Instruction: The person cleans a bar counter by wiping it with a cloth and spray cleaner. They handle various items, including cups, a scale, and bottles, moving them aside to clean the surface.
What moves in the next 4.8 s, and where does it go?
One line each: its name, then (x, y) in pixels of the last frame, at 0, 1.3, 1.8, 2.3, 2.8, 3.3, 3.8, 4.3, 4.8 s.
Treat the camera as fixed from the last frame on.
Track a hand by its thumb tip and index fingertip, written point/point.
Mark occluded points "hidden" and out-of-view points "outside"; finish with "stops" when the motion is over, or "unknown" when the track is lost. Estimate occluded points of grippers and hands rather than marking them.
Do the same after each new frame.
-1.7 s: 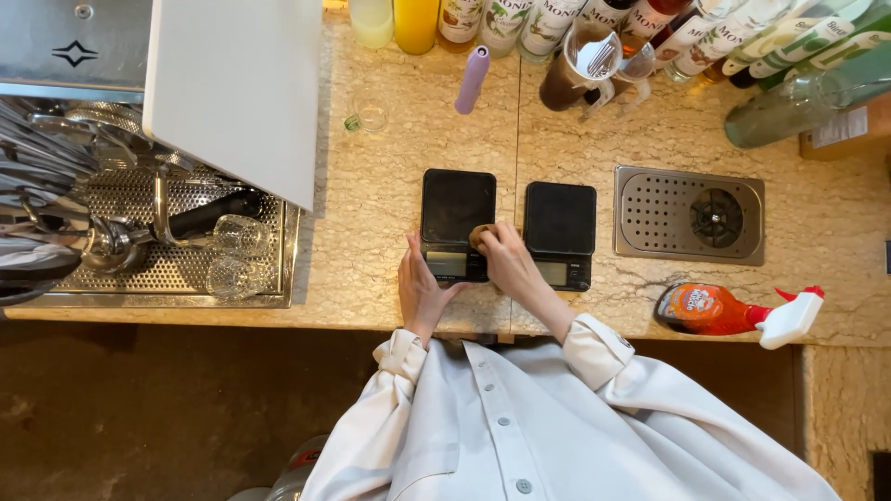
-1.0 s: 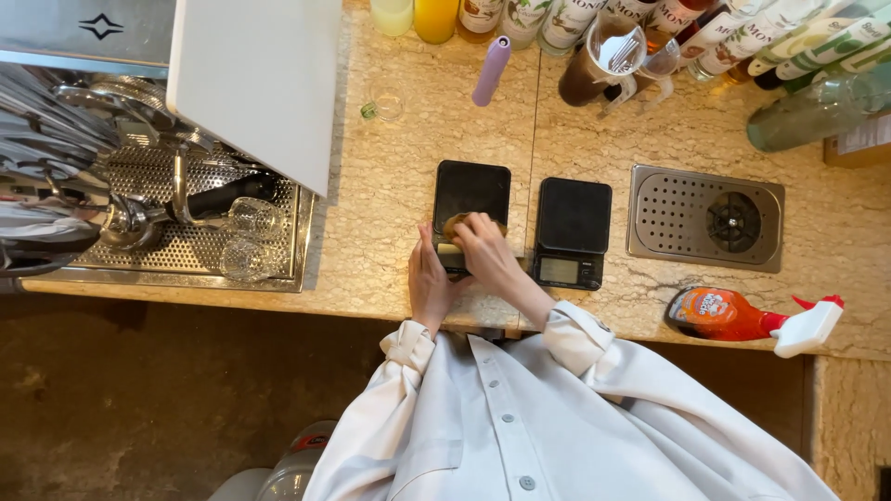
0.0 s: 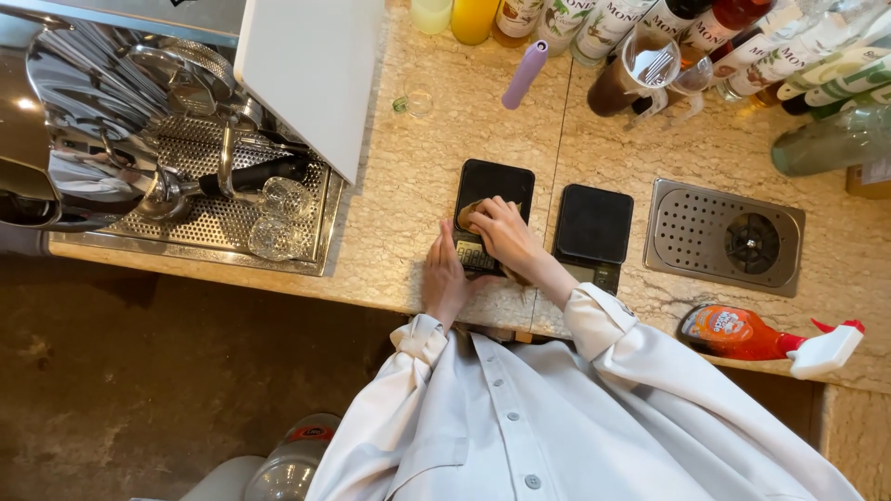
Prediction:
brown cleaning cloth: (477, 220) (479, 215) (527, 207) (533, 215) (528, 217) (505, 179) (500, 186) (487, 217) (485, 207)
right hand: (470, 221)/(474, 223) (469, 222)/(472, 223) (523, 184)/(523, 183) (528, 197)/(529, 195) (525, 200)/(525, 197) (479, 177)/(481, 173) (469, 186)/(470, 186) (470, 221)/(470, 220) (471, 214)/(472, 217)

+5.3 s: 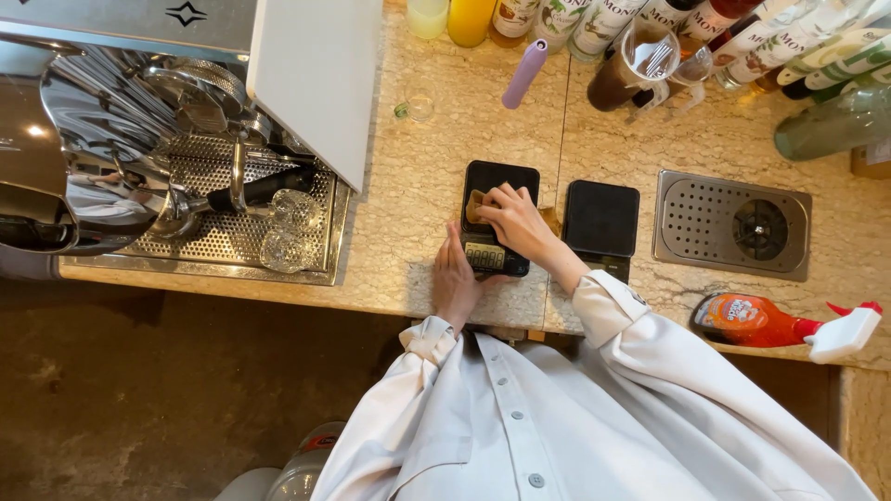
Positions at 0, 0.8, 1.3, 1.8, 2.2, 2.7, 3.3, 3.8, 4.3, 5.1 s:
brown cleaning cloth: (493, 210) (508, 216) (506, 215) (504, 229) (644, 250) (647, 218) (606, 229) (623, 288) (516, 283) (589, 217)
orange spray bottle with white trigger head: (768, 323) (768, 323) (768, 323) (768, 323) (768, 323) (768, 323) (768, 323) (768, 323) (765, 312) (771, 296)
left hand: (513, 280)/(452, 223) (508, 280)/(453, 224) (508, 277)/(451, 221) (503, 280)/(450, 222) (554, 307)/(530, 244) (587, 287)/(569, 239) (584, 289)/(563, 239) (631, 293)/(629, 265) (512, 253)/(525, 260) (588, 231)/(574, 211)
right hand: (480, 218)/(481, 223) (488, 234)/(485, 234) (495, 228)/(490, 229) (516, 228)/(512, 220) (645, 221)/(650, 213) (619, 207)/(618, 204) (585, 240)/(581, 241) (630, 295)/(639, 276) (765, 287)/(832, 273) (778, 268)/(799, 261)

